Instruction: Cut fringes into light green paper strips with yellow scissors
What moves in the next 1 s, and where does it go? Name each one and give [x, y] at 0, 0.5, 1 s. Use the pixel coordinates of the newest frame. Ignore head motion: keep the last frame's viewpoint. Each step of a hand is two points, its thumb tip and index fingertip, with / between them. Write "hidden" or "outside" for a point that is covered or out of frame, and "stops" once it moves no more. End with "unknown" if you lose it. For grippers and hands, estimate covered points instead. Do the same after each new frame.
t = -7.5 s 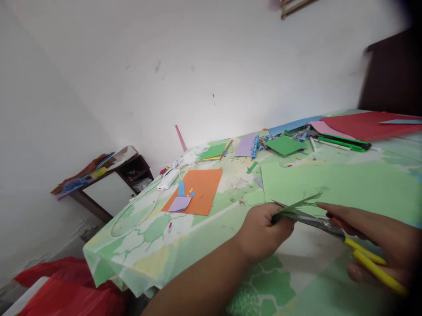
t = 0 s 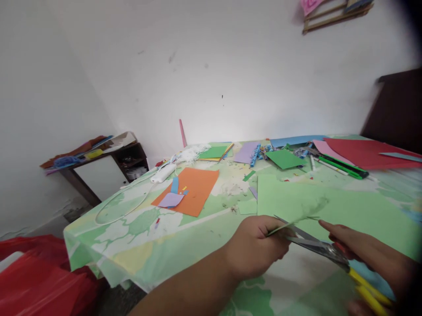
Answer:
light green fringed paper strip: [298, 219] [314, 235] [307, 227]
left hand: [289, 241]/[285, 250] [295, 250]/[286, 265] [291, 249]/[288, 269]

